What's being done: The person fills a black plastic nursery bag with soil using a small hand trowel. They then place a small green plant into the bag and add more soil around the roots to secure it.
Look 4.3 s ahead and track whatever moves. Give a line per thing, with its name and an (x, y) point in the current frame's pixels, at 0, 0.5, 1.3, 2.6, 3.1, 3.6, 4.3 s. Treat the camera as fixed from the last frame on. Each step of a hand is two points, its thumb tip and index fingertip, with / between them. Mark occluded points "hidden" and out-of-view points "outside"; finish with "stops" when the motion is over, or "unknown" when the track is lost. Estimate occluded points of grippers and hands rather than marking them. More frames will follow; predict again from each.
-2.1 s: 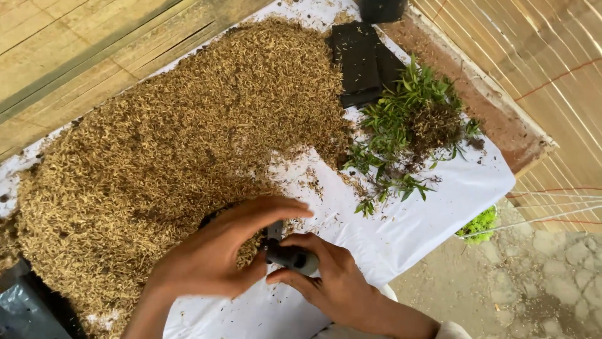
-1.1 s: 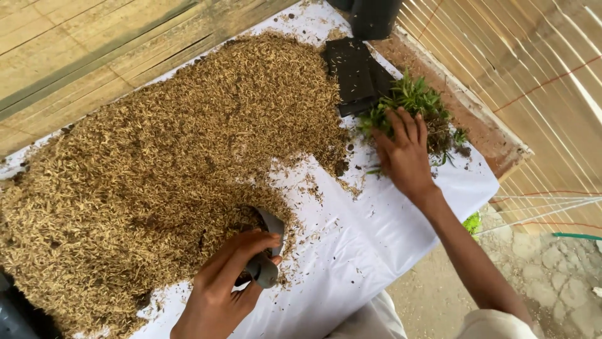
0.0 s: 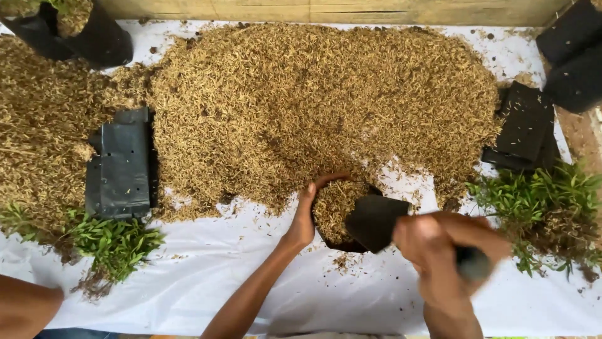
black hand trowel: (400, 232) (374, 212) (375, 209) (449, 220) (421, 180) (373, 141) (413, 233)
open black nursery bag with soil: (344, 215) (347, 218) (346, 211) (350, 209) (340, 200) (337, 199) (337, 204)
left hand: (309, 190)/(350, 178) (318, 186)/(353, 177) (312, 179)/(346, 167) (347, 253)/(331, 172) (339, 242)/(321, 169) (345, 240)/(317, 166) (350, 248)/(312, 171)
right hand: (425, 238)/(443, 242) (385, 194)/(390, 241) (396, 185)/(401, 234) (501, 224)/(495, 240) (461, 182)/(439, 186) (401, 137)/(387, 143) (451, 244)/(433, 232)

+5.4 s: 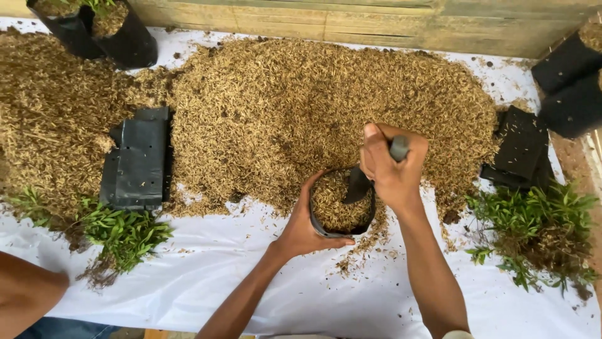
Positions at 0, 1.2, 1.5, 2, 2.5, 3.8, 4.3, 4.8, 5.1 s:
black hand trowel: (367, 175) (354, 191) (354, 206) (370, 207) (381, 196) (381, 181) (369, 183) (361, 183) (362, 189)
right hand: (372, 130)/(369, 164) (351, 156)/(365, 205) (339, 173)/(353, 211) (353, 184)/(369, 217) (373, 177)/(390, 201) (382, 153)/(394, 182) (375, 151)/(368, 167) (358, 150)/(359, 170) (358, 157)/(369, 193)

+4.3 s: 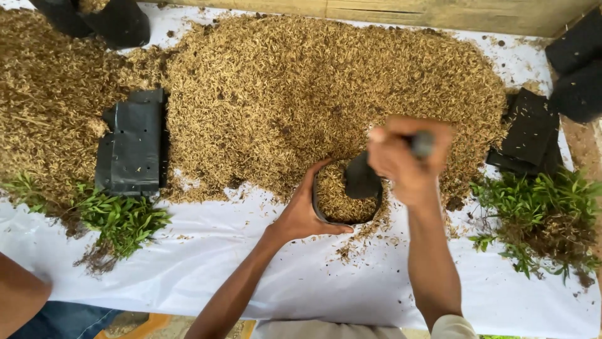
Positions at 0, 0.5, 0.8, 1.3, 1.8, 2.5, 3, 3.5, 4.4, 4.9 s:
black hand trowel: (374, 169) (365, 169) (365, 176) (385, 203) (421, 215) (463, 277) (456, 272) stops
open black nursery bag with soil: (346, 192) (347, 191) (343, 192) (338, 186) (347, 189) (326, 191) (315, 192) (306, 193) (345, 182) (345, 182)
left hand: (351, 230)/(331, 159) (352, 229)/(332, 157) (349, 230)/(328, 158) (349, 227)/(327, 156) (355, 232)/(337, 160) (336, 234)/(315, 170) unknown
right hand: (381, 136)/(374, 153) (363, 134)/(364, 156) (364, 142)/(374, 180) (369, 188)/(392, 224) (474, 212)/(464, 240) (520, 299)/(517, 293) (575, 271)/(573, 271) outside outside (569, 251)/(562, 255)

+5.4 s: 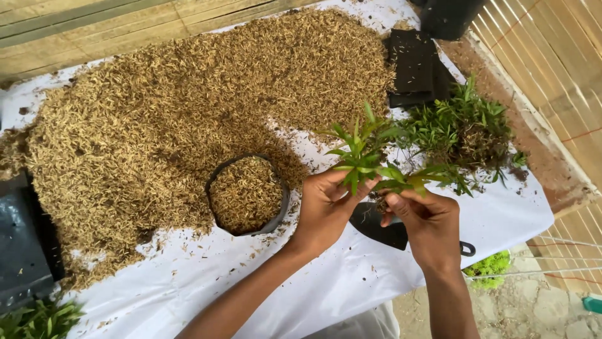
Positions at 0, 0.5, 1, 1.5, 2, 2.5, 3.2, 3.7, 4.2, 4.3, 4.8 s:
black hand trowel: (395, 232) (395, 232) (395, 232) (395, 232) (391, 246) (388, 231) (300, 127) (309, 143) (293, 171) (291, 170) (294, 194)
small green seedling: (381, 168) (346, 156) (271, 150) (227, 200) (249, 218) (250, 222) (242, 221) (236, 224) stops
left hand: (376, 182)/(380, 172) (340, 177)/(349, 168) (259, 186)/(260, 177) (216, 223)/(223, 214) (239, 232)/(244, 219) (246, 231)/(245, 214) (248, 234)/(241, 214) (234, 237)/(234, 218) (235, 233)/(234, 222) (237, 232)/(234, 216) (243, 237)/(236, 221)
right hand: (393, 198)/(391, 197) (361, 183)/(363, 168) (288, 184)/(279, 168) (319, 193)/(315, 176) (400, 262)/(410, 241) (400, 250)/(405, 232) (314, 136)/(313, 128) (329, 149)/(320, 132) (323, 172)/(311, 154) (323, 167)/(307, 151) (326, 201)/(310, 176)

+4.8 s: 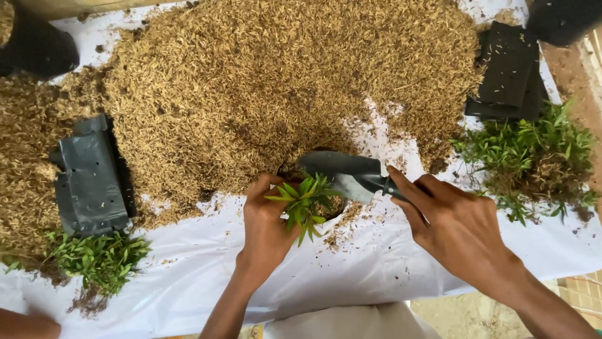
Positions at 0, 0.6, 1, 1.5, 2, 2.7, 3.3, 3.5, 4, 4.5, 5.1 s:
black hand trowel: (369, 181) (422, 157) (375, 96) (350, 120) (419, 186) (389, 234) (373, 220) (352, 212) (350, 213) (351, 231) (326, 231)
small green seedling: (304, 202) (306, 200) (308, 195) (298, 179) (302, 178) (300, 183) (300, 199) (304, 197) (299, 197) (292, 193) (292, 193)
left hand: (305, 213)/(301, 196) (311, 207)/(305, 197) (312, 203)/(313, 172) (303, 190)/(307, 179) (299, 195)/(302, 187) (300, 197)/(307, 191) (299, 205)/(303, 200) (299, 210)/(306, 195) (299, 211)/(309, 181) (294, 206)/(278, 152) (298, 211)/(297, 176)
right hand: (405, 199)/(394, 167) (441, 181)/(442, 155) (385, 117)/(391, 115) (374, 139)/(364, 125) (463, 208)/(444, 178) (433, 232)/(428, 214) (428, 224)/(435, 213) (412, 211)/(417, 216) (425, 210)/(419, 218) (397, 225)/(403, 222) (363, 213)/(383, 237)

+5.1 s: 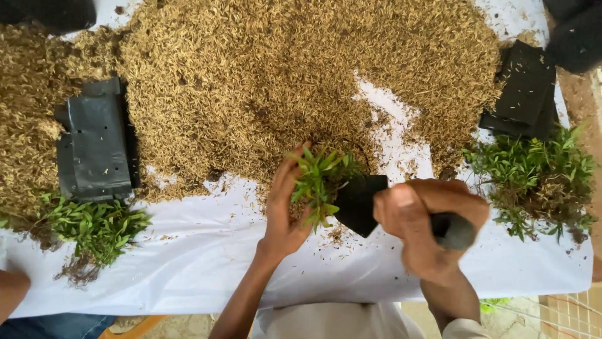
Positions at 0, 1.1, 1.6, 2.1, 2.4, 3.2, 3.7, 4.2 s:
black hand trowel: (381, 209) (427, 158) (437, 240) (384, 247) (319, 272) (356, 269) (375, 138) (366, 131)
open black nursery bag with soil: (329, 182) (322, 185) (327, 175) (263, 175) (196, 194) (236, 197) (280, 186) (306, 176)
small green seedling: (323, 179) (323, 179) (321, 169) (232, 168) (142, 195) (199, 196) (263, 184) (308, 180)
left hand: (314, 200)/(320, 164) (319, 202)/(308, 164) (318, 211)/(310, 131) (265, 219)/(203, 148) (210, 232)/(144, 191) (263, 231)/(198, 196) (310, 201)/(239, 187) (338, 195)/(259, 168)
right hand: (401, 201)/(422, 226) (494, 139)/(518, 159) (494, 235)/(482, 242) (404, 265)/(399, 242) (338, 284)/(330, 264) (375, 275)/(364, 257) (383, 145)/(379, 136) (388, 130)/(381, 125)

